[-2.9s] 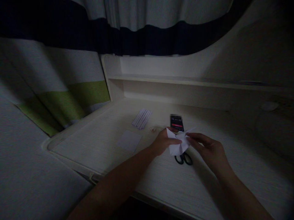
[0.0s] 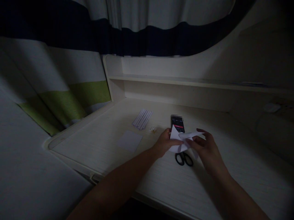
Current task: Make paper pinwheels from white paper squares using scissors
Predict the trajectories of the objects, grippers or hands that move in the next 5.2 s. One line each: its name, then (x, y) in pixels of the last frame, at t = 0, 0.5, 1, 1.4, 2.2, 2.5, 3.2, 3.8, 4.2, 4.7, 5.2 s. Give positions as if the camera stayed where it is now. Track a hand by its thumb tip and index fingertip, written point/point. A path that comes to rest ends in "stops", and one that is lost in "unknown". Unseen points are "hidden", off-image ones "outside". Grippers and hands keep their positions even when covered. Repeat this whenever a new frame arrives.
white paper pinwheel: (182, 140) (183, 149) (184, 152) (188, 141) (184, 137) (183, 137) (184, 139) (184, 142) (187, 151) stops
left hand: (184, 144)/(178, 133) (184, 153)/(181, 138) (184, 156)/(183, 140) (178, 131)/(177, 130) (186, 141)/(185, 137) (185, 141)/(184, 136) (186, 144)/(186, 139) (184, 145)/(185, 142) (188, 154)/(187, 152) (185, 153)/(185, 151) (184, 151)/(182, 149)
right hand: (187, 137)/(196, 129) (186, 149)/(187, 137) (186, 152)/(184, 140) (192, 143)/(196, 132) (186, 139)/(194, 131) (185, 139)/(193, 131) (187, 141)/(194, 132) (193, 137)/(201, 127) (188, 142)/(187, 136) (190, 145)/(186, 144) (191, 148)/(185, 147)

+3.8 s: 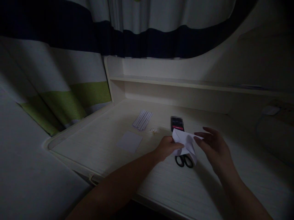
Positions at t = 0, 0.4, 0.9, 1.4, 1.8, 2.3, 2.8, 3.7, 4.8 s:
white paper pinwheel: (185, 144) (187, 153) (186, 153) (185, 153) (185, 152) stops
left hand: (185, 147)/(185, 143) (188, 156)/(187, 153) (186, 154)/(185, 152) (184, 152)/(182, 151) (184, 151)/(182, 149) (184, 151)/(181, 149) (184, 152)/(181, 151) (187, 153)/(185, 152) (188, 152)/(187, 149)
right hand: (194, 138)/(201, 128) (189, 144)/(187, 137) (190, 146)/(187, 146) (192, 150)/(185, 148) (191, 150)/(182, 145) (190, 153)/(181, 148) (191, 149)/(185, 144) (189, 148)/(186, 143) (188, 147)/(186, 140)

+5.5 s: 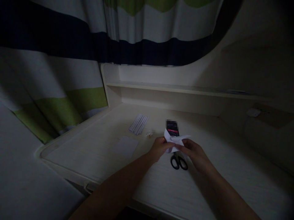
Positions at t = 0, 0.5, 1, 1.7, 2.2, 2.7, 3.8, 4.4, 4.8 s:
white paper pinwheel: (174, 142) (171, 140) (148, 124) (144, 123) (145, 124) (146, 125) (170, 139) (173, 142) (174, 142)
left hand: (175, 145)/(175, 143) (171, 141)/(171, 140) (148, 126)/(146, 129) (145, 124)/(144, 127) (145, 125)/(146, 126) (146, 126)/(146, 126) (170, 141)/(170, 141) (175, 144)/(175, 142) (175, 144)/(175, 143)
right hand: (176, 144)/(179, 144) (183, 138)/(181, 140) (185, 141)/(184, 141) unknown

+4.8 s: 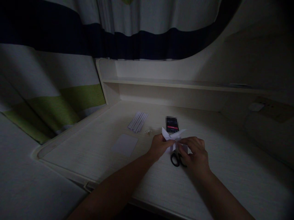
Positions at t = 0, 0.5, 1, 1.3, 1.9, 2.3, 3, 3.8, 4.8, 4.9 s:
left hand: (175, 142)/(175, 140) (175, 142)/(174, 142) (175, 143)/(174, 143) (174, 144)/(174, 144) (174, 144)/(172, 144) (173, 144)/(172, 146) (174, 142)/(173, 143) (174, 142)/(174, 142) (175, 146)/(173, 147) (174, 145)/(173, 147)

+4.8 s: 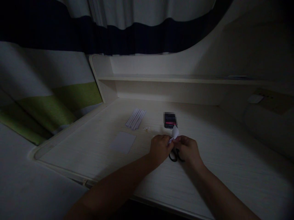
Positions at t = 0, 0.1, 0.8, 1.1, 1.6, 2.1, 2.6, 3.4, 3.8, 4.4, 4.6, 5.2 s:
left hand: (172, 142)/(170, 143) (172, 141)/(170, 143) (170, 141)/(169, 143) (172, 141)/(171, 141) (172, 137)/(172, 136) (171, 138)/(172, 139) (171, 140)/(171, 141) (170, 137)/(170, 138) (169, 138)/(172, 135) stops

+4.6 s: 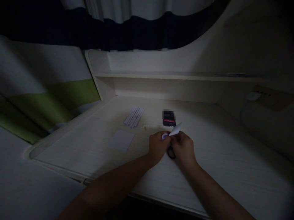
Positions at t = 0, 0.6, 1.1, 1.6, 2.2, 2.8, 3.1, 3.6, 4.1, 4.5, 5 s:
left hand: (169, 137)/(172, 134) (169, 137)/(172, 134) (169, 135)/(171, 134) (169, 133)/(169, 135) (168, 132)/(168, 133) (168, 134)/(168, 135) (169, 134)/(168, 135) (168, 134)/(167, 131) (167, 135)/(168, 131) (168, 136)/(170, 133) (167, 136)/(170, 133)
right hand: (172, 136)/(171, 137) (173, 136)/(171, 136) (171, 134)/(176, 134) (172, 135)/(170, 133) (172, 136)/(170, 135) (172, 137)/(170, 140) (172, 138)/(170, 140) (172, 137)/(170, 140) (172, 139)/(168, 139) (172, 138)/(168, 138) unknown

